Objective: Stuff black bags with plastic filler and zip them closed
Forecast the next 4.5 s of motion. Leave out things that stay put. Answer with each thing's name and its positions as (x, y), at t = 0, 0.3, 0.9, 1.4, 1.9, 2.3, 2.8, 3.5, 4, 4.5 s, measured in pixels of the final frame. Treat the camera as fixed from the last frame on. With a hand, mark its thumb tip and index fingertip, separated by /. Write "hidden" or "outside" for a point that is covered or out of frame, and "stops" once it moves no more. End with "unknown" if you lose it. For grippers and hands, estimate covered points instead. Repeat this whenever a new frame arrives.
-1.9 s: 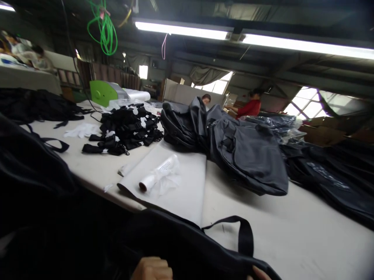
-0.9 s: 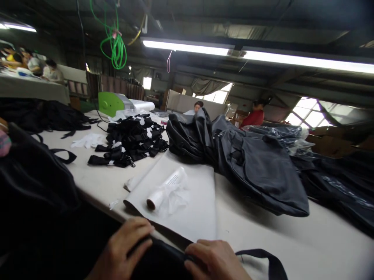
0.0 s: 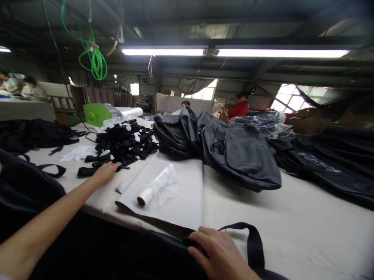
black zippered bag: (169, 257) (171, 256) outside outside outside outside outside outside outside outside
black shoulder strap with clips: (99, 171) (99, 172) (146, 162) (195, 226) (202, 251) (176, 251) (150, 253) (145, 240) (143, 258) (140, 263)
right hand: (193, 249)/(188, 246) (202, 251)/(198, 250) (184, 215)/(178, 212) (196, 225)/(180, 220) (198, 245)/(181, 240) (171, 251)/(169, 267) (160, 250)/(146, 247) (144, 234)/(151, 246) (142, 258)/(144, 269) (142, 258)/(137, 259)

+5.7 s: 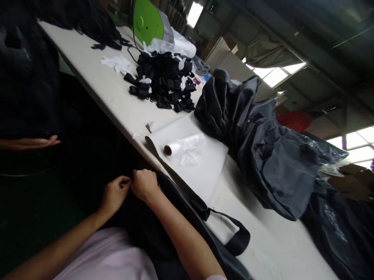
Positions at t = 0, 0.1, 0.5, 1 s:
left hand: (132, 181)/(131, 182) (132, 182)/(131, 182) (127, 185)/(128, 187) (129, 191)/(130, 193)
right hand: (134, 180)/(135, 179) (133, 180)/(135, 180) (133, 184)/(131, 183) (133, 188)/(128, 187)

